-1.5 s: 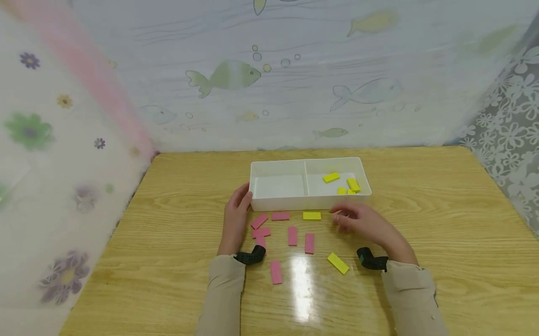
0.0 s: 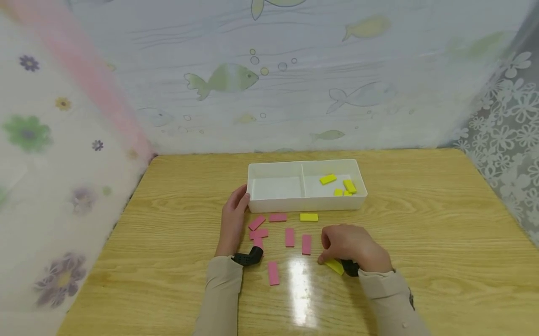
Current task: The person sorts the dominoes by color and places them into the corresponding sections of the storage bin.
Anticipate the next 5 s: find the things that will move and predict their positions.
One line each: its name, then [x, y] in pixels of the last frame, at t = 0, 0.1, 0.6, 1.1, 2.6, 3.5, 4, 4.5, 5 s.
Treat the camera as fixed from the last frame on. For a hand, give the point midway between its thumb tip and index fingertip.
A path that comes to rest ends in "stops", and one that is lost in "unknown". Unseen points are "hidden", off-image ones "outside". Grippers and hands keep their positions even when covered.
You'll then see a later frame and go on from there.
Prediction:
yellow domino: [334, 266] [334, 266] [336, 270] [331, 271] [337, 243] [331, 231] [329, 226] [331, 213] [330, 201]
right hand: [322, 256] [322, 256] [320, 257] [321, 254] [329, 233] [326, 221] [327, 215] [329, 201] [336, 195]

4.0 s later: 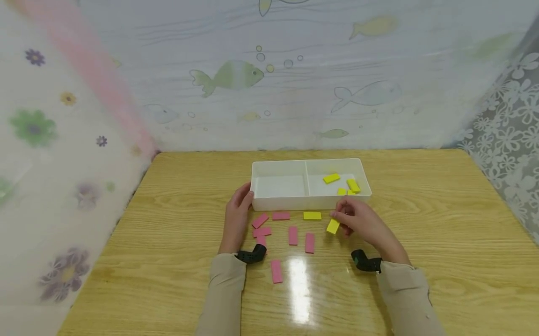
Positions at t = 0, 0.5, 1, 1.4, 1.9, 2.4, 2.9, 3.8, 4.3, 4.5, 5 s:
yellow domino: [334, 225] [335, 212] [335, 200] [345, 189] [345, 187] [344, 182] stops
right hand: [331, 213] [333, 200] [341, 194] [350, 189] [347, 190] [342, 190] [342, 191] [344, 191] [330, 199] [326, 204] [322, 209]

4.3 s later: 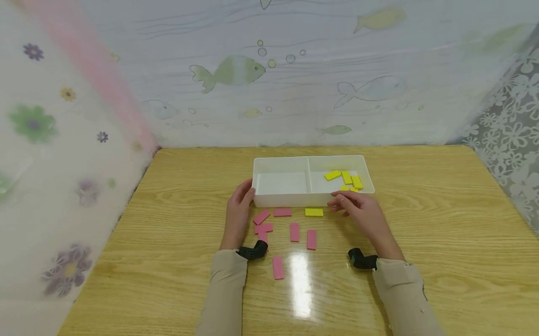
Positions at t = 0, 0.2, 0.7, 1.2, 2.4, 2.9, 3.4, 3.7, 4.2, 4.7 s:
yellow domino: [314, 213] [314, 213] [314, 213] [314, 213] [313, 216] [313, 220] [312, 223] [312, 224] [315, 218] [315, 213]
right hand: [332, 196] [327, 201] [323, 207] [318, 214] [317, 219] [318, 221] [317, 223] [316, 223] [315, 219] [315, 210]

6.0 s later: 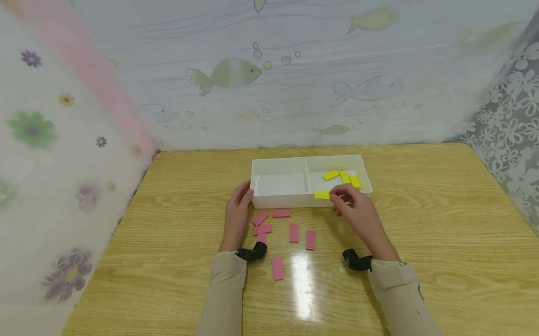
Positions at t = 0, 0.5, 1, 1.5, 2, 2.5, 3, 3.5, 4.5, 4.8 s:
yellow domino: [323, 195] [331, 188] [332, 186] [336, 183] [337, 179] [332, 185] stops
right hand: [328, 195] [335, 190] [335, 187] [338, 185] [339, 185] [337, 186] [339, 187] [346, 184] [376, 174] [371, 177]

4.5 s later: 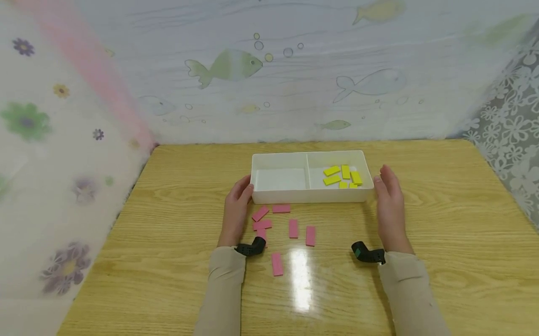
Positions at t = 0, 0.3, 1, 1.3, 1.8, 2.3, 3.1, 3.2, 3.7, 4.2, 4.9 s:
pink domino: [260, 214] [260, 214] [260, 214] [260, 214] [262, 214] [265, 215] [264, 215] [265, 215] [268, 194] [271, 187] [274, 187]
left hand: [248, 181] [249, 181] [255, 191] [255, 206] [259, 213] [258, 219] [263, 217] [264, 215] [265, 193] [265, 184] [267, 186]

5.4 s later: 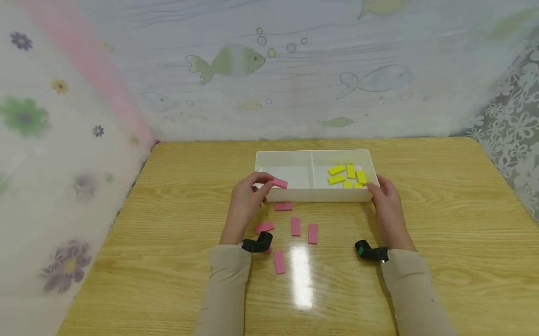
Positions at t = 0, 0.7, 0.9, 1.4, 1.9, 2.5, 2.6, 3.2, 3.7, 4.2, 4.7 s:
pink domino: [279, 183] [297, 181] [296, 176] stops
left hand: [272, 182] [287, 181] [287, 180] [289, 180] [290, 182] [306, 204] [305, 209] [315, 223] [316, 230] [312, 234] [315, 231]

